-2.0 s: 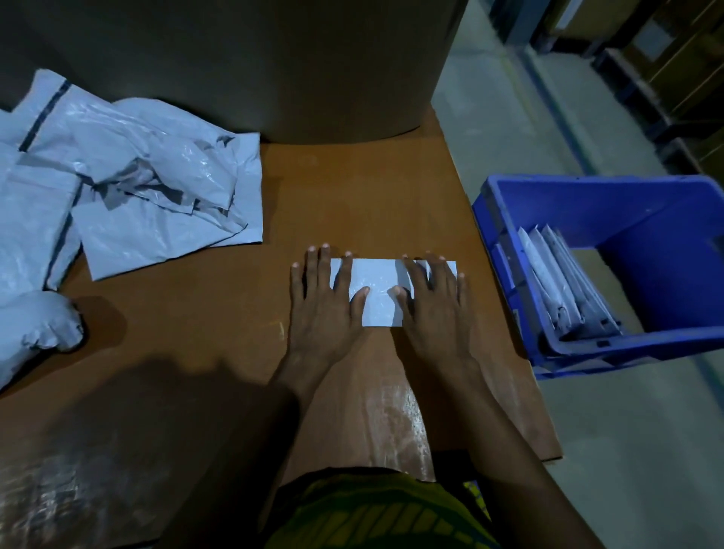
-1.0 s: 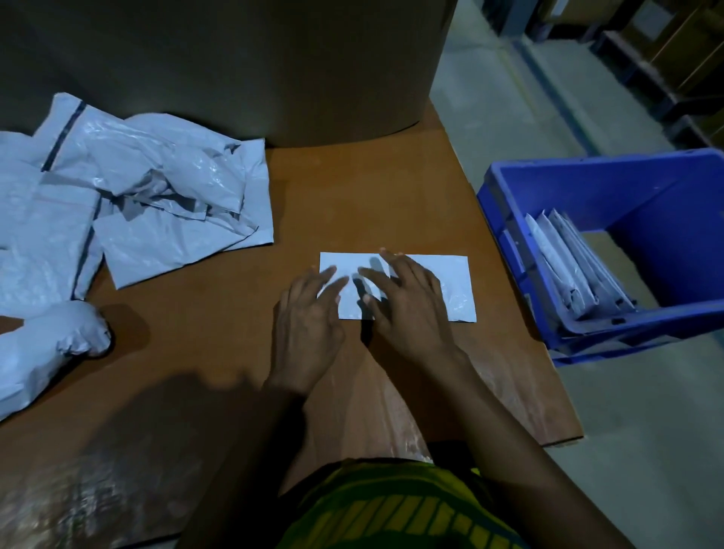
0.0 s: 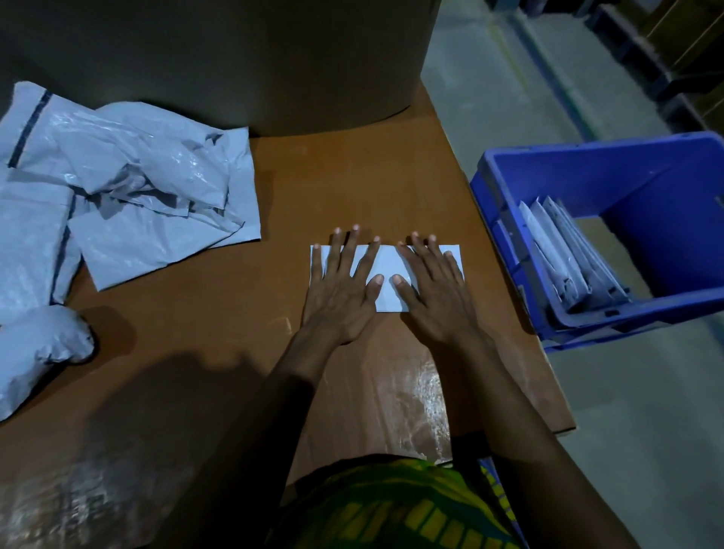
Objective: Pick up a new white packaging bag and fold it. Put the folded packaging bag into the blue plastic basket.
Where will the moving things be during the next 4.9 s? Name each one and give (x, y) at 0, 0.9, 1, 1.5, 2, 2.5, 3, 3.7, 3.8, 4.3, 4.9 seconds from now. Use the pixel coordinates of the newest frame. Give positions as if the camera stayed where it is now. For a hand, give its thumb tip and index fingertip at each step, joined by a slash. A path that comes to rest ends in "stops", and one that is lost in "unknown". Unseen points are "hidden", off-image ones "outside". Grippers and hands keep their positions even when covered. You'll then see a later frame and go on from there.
white plastic packaging bag: (387, 278) (388, 267) (393, 264) (507, 234) (660, 218) (635, 235) (601, 247) (585, 265) (584, 265) (592, 256) (592, 256)
left hand: (378, 275)/(371, 237) (345, 280)/(353, 270) (348, 270)/(356, 260) (443, 195)/(458, 184) (594, 168)/(609, 169) (588, 200)/(602, 202) (559, 219)/(567, 219) (594, 230)/(569, 235) (593, 231)/(569, 235) (619, 212)/(598, 217) (496, 203)/(493, 191)
right hand: (400, 277)/(405, 243) (421, 299)/(430, 277) (437, 284)/(438, 273) (562, 259)/(559, 253) (717, 248)/(714, 242) (681, 248)/(670, 250) (611, 266)/(611, 269) (580, 277)/(582, 295) (575, 277)/(578, 288) (647, 232)/(637, 228) (572, 213)/(557, 201)

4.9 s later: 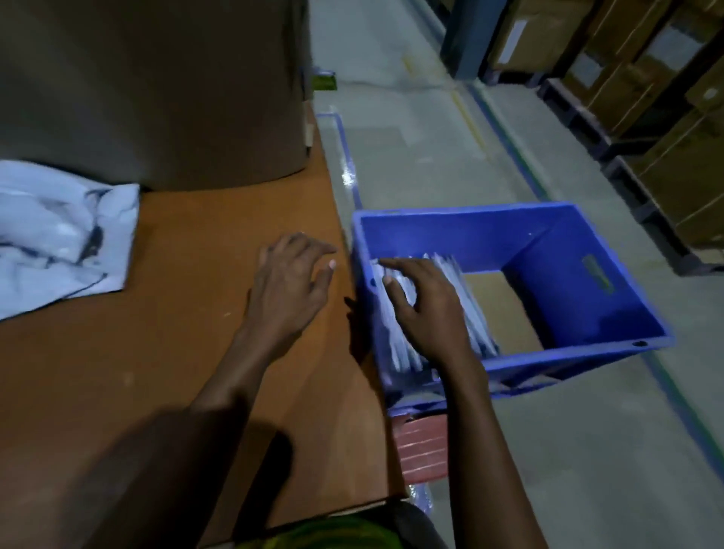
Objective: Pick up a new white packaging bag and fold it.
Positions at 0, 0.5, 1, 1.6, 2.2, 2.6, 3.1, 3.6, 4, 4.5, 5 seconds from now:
white packaging bag with black stripe: (0, 285) (0, 285) (7, 283) (192, 306) (212, 307) (213, 299) (210, 306) (213, 301) (211, 304) (203, 307) (213, 304)
left hand: (328, 264)/(332, 252) (46, 309)/(51, 287) (36, 315)/(31, 284) (157, 345)/(185, 308) (194, 313)/(190, 279) (198, 300)/(191, 265) (202, 313)/(191, 277) (207, 307)/(197, 274) (200, 308)/(199, 279) (157, 313)/(156, 283) (213, 301)/(216, 273)
right hand: (389, 277)/(383, 264) (114, 274)/(106, 261) (77, 272)/(105, 270) (246, 309)/(262, 303) (238, 331)/(242, 291) (212, 296)/(238, 263) (217, 308)/(241, 274) (215, 300)/(240, 269) (212, 301)/(236, 270) (188, 310)/(207, 280) (229, 291)/(247, 262)

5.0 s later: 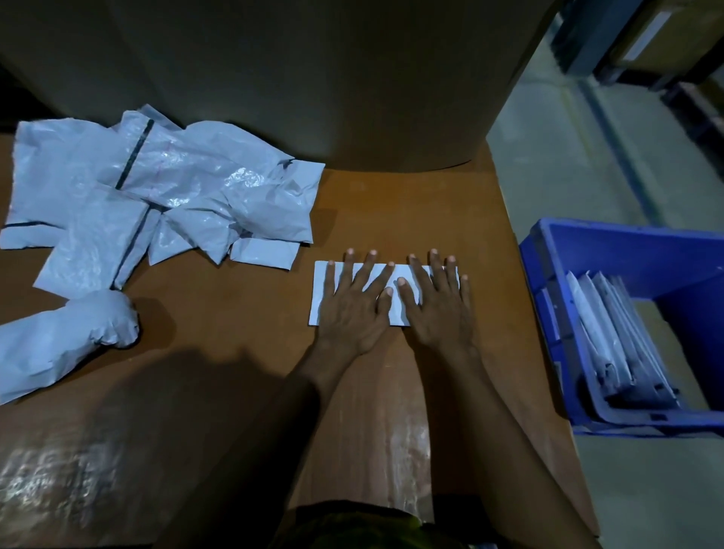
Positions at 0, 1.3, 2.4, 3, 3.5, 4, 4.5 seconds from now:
white packaging bag with black stripe: (391, 294) (386, 294) (386, 293) (387, 293) (386, 295) (404, 280) (405, 324)
left hand: (387, 291)/(386, 262) (361, 310)/(360, 294) (368, 293)/(357, 256) (371, 300)/(365, 266) (350, 338)/(355, 290) (320, 289)/(337, 287) (339, 286)/(340, 272)
right hand: (406, 284)/(418, 255) (412, 318)/(416, 303) (387, 290)/(392, 265) (387, 297)/(396, 266) (431, 327)/(445, 295) (479, 286)/(474, 278) (458, 288)/(472, 268)

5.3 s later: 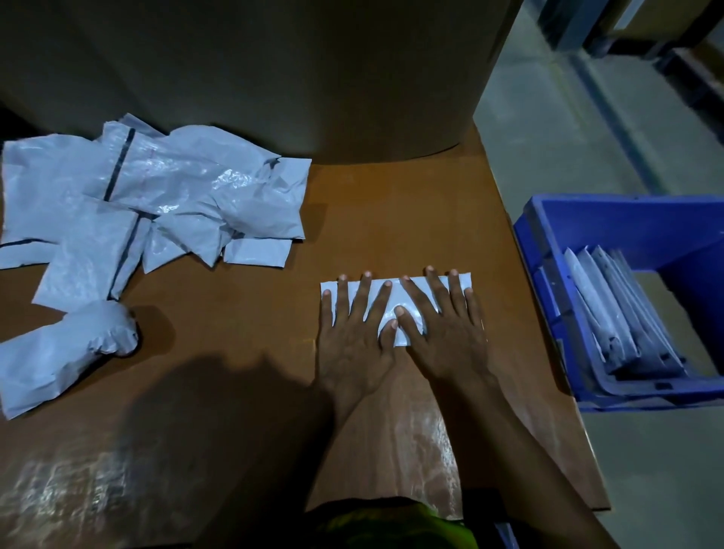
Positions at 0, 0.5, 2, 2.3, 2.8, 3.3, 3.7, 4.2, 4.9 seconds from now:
left hand: (391, 320)/(382, 284) (393, 341)/(397, 322) (384, 318)/(378, 283) (358, 331)/(346, 292) (324, 331)/(317, 297) (380, 312)/(376, 276) (381, 311)/(377, 278) (370, 307)/(368, 277) (362, 330)/(362, 312)
right hand: (404, 311)/(413, 276) (425, 338)/(424, 322) (401, 315)/(404, 279) (405, 327)/(413, 286) (350, 333)/(351, 296) (415, 308)/(419, 275) (408, 307)/(417, 274) (394, 298)/(399, 278) (399, 321)/(401, 308)

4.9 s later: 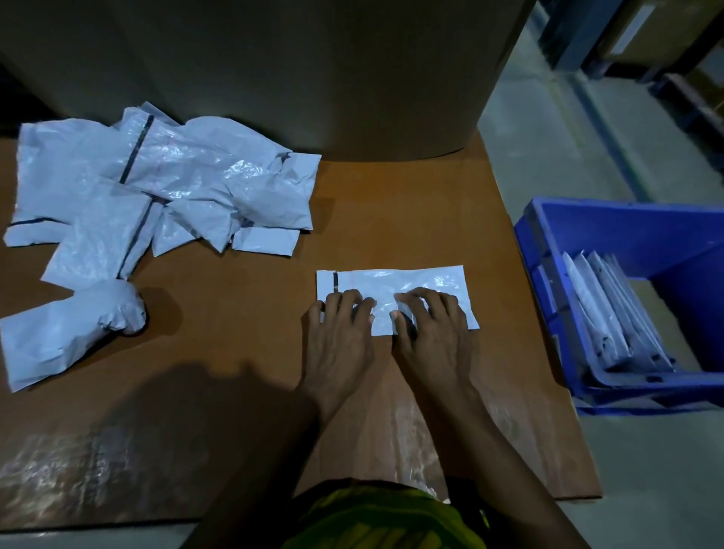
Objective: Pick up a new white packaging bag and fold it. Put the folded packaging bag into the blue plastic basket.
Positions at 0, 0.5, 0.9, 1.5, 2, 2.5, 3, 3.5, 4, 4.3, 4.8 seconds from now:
white packaging bag with black stripe: (396, 300) (397, 308) (397, 309) (393, 302) (392, 306) (398, 313) (517, 307) outside outside (723, 284) (671, 310)
left hand: (365, 319)/(367, 302) (363, 327)/(367, 308) (365, 330)/(368, 318) (387, 317)/(377, 278) (374, 317)/(365, 281) (364, 326)/(373, 313) (450, 267)/(462, 256) (687, 222)/(695, 225) (673, 241)/(694, 236) (652, 256)/(665, 257) (622, 271)/(627, 271)
right hand: (402, 311)/(405, 299) (402, 326)/(404, 306) (402, 329)/(397, 318) (407, 308)/(412, 272) (417, 325)/(423, 299) (436, 321)/(441, 311) (563, 306)/(561, 298) outside outside outside (654, 305)/(657, 317)

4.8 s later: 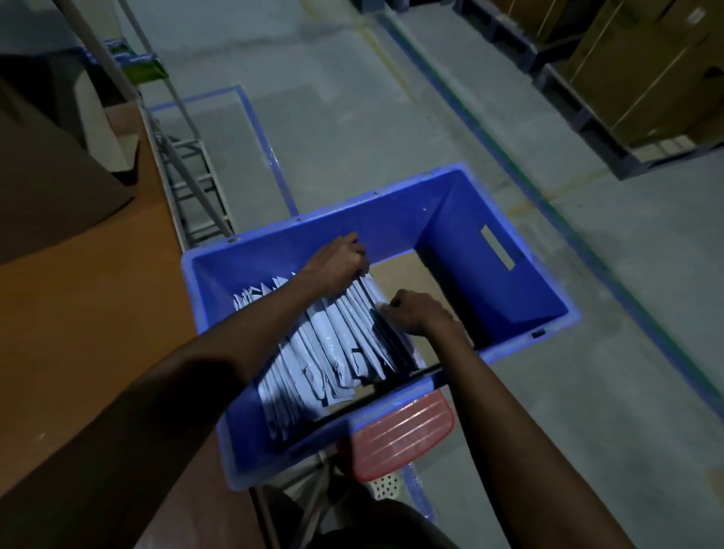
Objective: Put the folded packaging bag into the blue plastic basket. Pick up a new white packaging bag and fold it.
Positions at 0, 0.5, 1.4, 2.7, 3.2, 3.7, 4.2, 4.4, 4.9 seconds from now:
white packaging bag with black stripe: (384, 311) (392, 323) (316, 366) hidden hidden hidden hidden hidden hidden
crumpled white packaging bag: outside outside outside outside (7, 431) (24, 428) (20, 427) (32, 416) (47, 407)
left hand: (355, 271)/(363, 268) (377, 283)/(378, 283) (111, 368)/(120, 344) outside outside outside outside outside (8, 434)/(8, 378)
right hand: (376, 307)/(398, 307) (392, 321)/(395, 334) (179, 367)/(173, 355) outside (74, 413)/(88, 396) outside/(6, 396) outside/(21, 378) (8, 428)/(23, 375) (26, 421)/(57, 362)

